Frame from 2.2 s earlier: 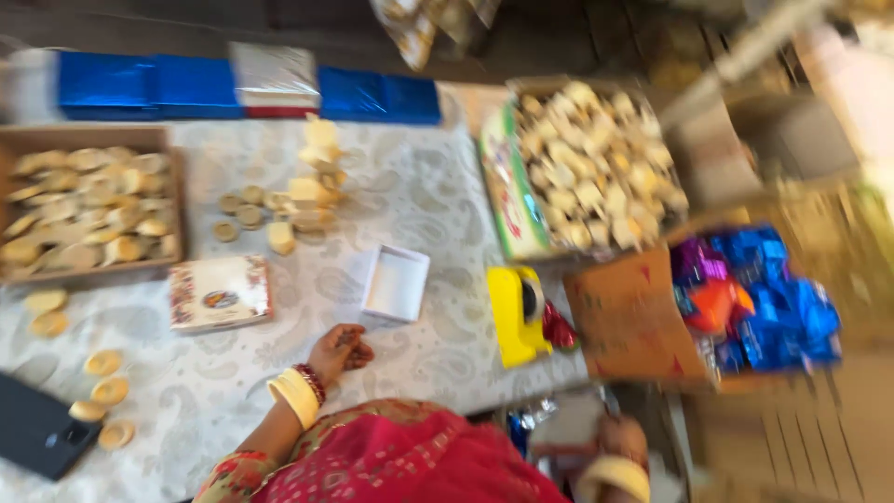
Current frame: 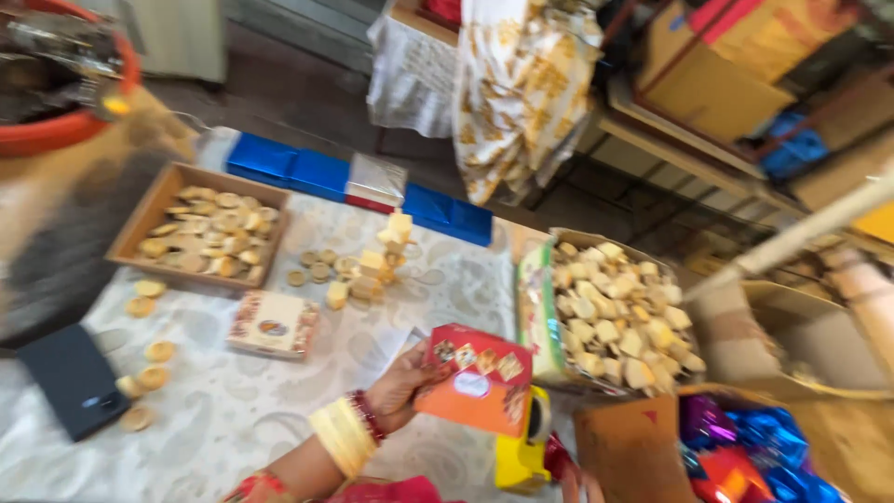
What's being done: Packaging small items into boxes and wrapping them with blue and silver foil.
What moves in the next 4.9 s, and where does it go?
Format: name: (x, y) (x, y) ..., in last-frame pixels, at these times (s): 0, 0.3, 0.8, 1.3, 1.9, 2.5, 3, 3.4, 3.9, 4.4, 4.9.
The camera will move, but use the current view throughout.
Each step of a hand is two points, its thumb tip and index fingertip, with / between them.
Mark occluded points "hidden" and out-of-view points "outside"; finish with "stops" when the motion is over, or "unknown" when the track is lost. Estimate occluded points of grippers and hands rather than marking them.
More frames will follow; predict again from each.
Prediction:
red and orange box lid: (475, 380) (436, 400) (363, 366) (371, 369) (378, 357) (362, 343) (362, 354) (391, 365) (373, 328) (372, 318) (376, 313)
white wiping cloth: hidden hidden (329, 368) (322, 378) (338, 359) (325, 388) (336, 405) (339, 372) (343, 336) (347, 322) (360, 318)
left hand: (445, 371)/(452, 342) (417, 385)/(421, 349) (351, 323)/(397, 341) (358, 330)/(381, 342) (351, 318)/(380, 310) (340, 310)/(374, 292) (345, 326)/(371, 326) (352, 331)/(377, 340) (349, 333)/(367, 328) (344, 332)/(362, 326) (355, 340)/(365, 327)

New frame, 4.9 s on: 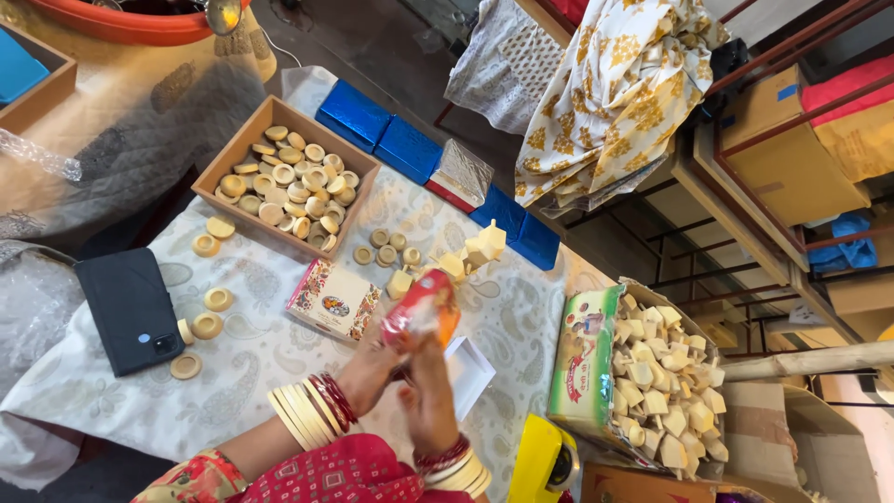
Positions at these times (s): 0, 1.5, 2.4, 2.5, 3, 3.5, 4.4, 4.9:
red and orange box lid: (422, 310) (401, 333) (409, 332) (410, 334) (390, 375) (417, 385) stops
white wiping cloth: (419, 321) (440, 345) (396, 374) (405, 394) (414, 417) hidden hidden hidden
wooden spinning top: (400, 284) (400, 284) (400, 284) (400, 284) (400, 284) (400, 284) (452, 392) (433, 388)
left hand: (401, 339)/(410, 323) (378, 325)/(376, 309) (390, 331)/(396, 329) (392, 336)/(399, 329) (357, 441)/(375, 414) (396, 325)/(394, 299) (444, 398)/(464, 378) (430, 402)/(453, 382)
right hand: (412, 380)/(417, 336) (452, 367)/(459, 346) (407, 410)/(393, 398) (413, 417)/(399, 405) (415, 430)/(417, 413) (387, 418)/(388, 396) (369, 435)/(375, 409) (367, 434)/(374, 412)

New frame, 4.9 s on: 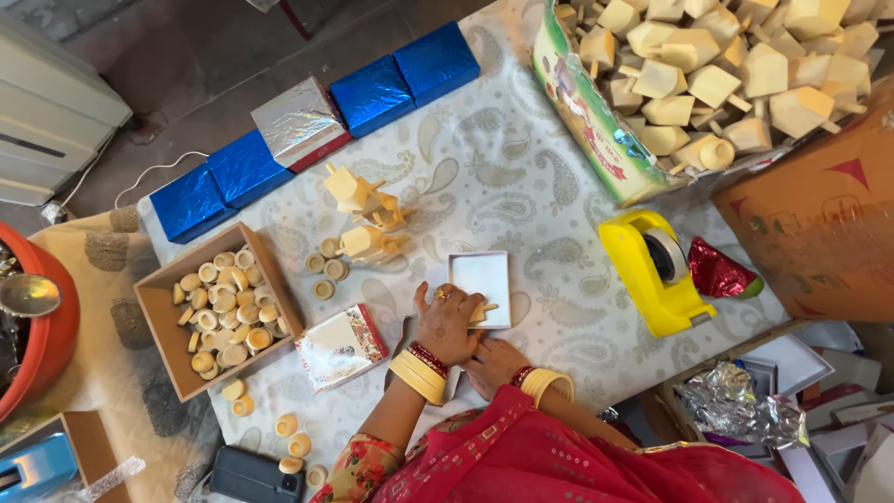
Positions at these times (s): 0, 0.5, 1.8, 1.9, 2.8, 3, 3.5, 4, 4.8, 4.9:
wooden spinning top: (478, 310) (454, 305) stops
wooden spinning top: (358, 242) (358, 242) (447, 265) stops
left hand: (478, 330)/(480, 297) (427, 278)/(404, 257) (444, 280)/(431, 254) (448, 279)/(430, 249) (351, 285)/(319, 272) (348, 280)/(323, 271) (360, 271)/(330, 253) (401, 306)/(393, 287) (434, 287)/(441, 280) (425, 290)/(437, 281)

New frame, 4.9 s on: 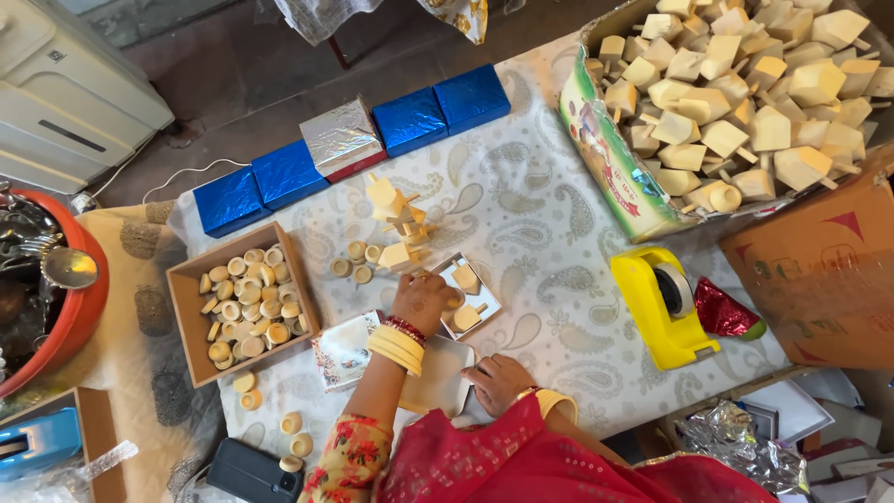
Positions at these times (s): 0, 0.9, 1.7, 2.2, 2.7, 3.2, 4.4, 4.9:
red and orange box lid: (437, 374) (437, 374) (429, 375) (421, 336) (476, 334) (473, 336) (489, 341) (489, 347)
small white box base: (465, 296) (465, 296) (465, 296) (476, 328) (507, 349) hidden hidden hidden
left hand: (440, 304)/(452, 297) (415, 344)/(421, 315) (421, 406)/(423, 386) (391, 341)/(384, 326) (448, 324)/(445, 300) (449, 316)/(444, 295) (464, 312)/(454, 312) (465, 311)/(459, 322)
right hand: (478, 388)/(465, 374) (474, 389)/(461, 374) (477, 355)/(482, 318) (507, 343)/(503, 332) (529, 349)/(525, 328) (503, 335)/(507, 319) (510, 316)/(518, 307) (510, 321)/(509, 314)

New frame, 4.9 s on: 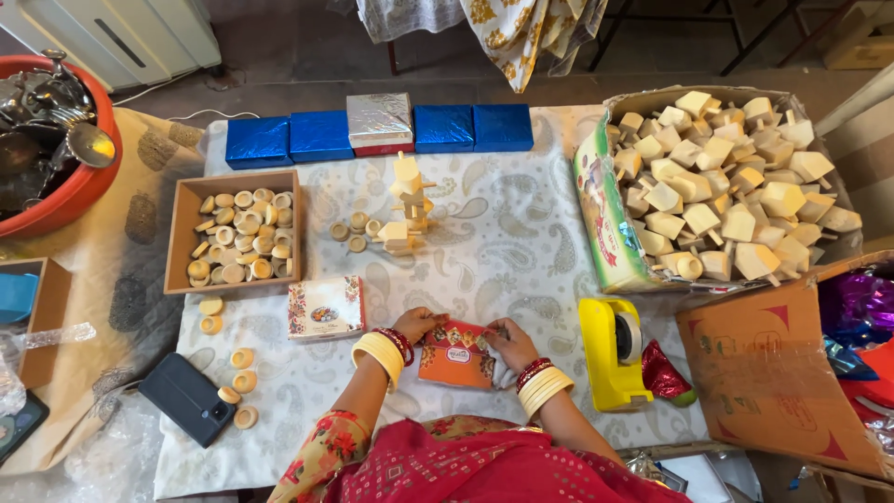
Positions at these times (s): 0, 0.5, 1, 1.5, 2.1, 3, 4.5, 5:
red and orange box lid: (460, 355) (459, 357) (465, 362) (452, 352) (333, 305) (327, 313) (551, 194) (551, 194)
white floral box: (326, 307) (326, 307) (326, 307) (326, 307) (326, 307) (340, 331) (545, 226) (545, 226)
white wiping cloth: (504, 374) (504, 374) (504, 374) (503, 363) (501, 363) (506, 376) hidden (520, 337)
left hand: (447, 315)/(437, 324) (441, 321)/(419, 320) (456, 366)/(452, 318) (441, 380)/(446, 328) (315, 340)/(326, 291) (312, 311)/(300, 305) (484, 258)/(464, 241) (429, 346)/(424, 336)
right hand: (486, 336)/(487, 330) (485, 334)/(489, 329) (480, 337)/(486, 328) (503, 336)/(499, 328) (504, 340)/(502, 332) (505, 349)/(504, 342) (512, 362)/(511, 356) (529, 320)/(525, 308)

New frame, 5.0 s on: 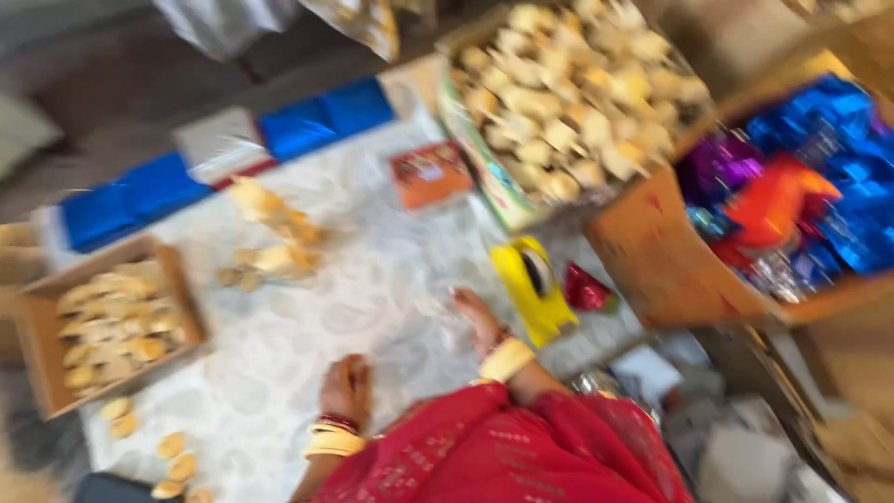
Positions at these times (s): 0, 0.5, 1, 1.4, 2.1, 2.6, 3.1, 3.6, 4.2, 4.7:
white wiping cloth: (450, 321) (429, 297) stops
blue and silver foil sheet: hidden (579, 381) (591, 385) (597, 330) (460, 330) (416, 356) (384, 331) (397, 355) (351, 371) (360, 367)
purple foil sheet: hidden hidden hidden hidden (553, 369) (579, 371) (577, 398) hidden hidden hidden
left hand: (363, 366)/(357, 357) (357, 355)/(349, 349) (357, 355)/(348, 351) (373, 360)/(370, 347) (419, 346)/(418, 334) (364, 343)/(362, 336) (331, 339)/(327, 331) (346, 346)/(347, 335) (272, 380)/(279, 370) (288, 354)/(285, 363)
right hand: (453, 301)/(447, 290) (602, 339)/(601, 330) (604, 386)/(614, 376) (626, 331)/(634, 321) (540, 408)/(547, 377) (576, 402)/(576, 392) (563, 413)/(560, 390) (462, 357)/(463, 320) (445, 317)/(425, 312) (436, 319)/(434, 320)

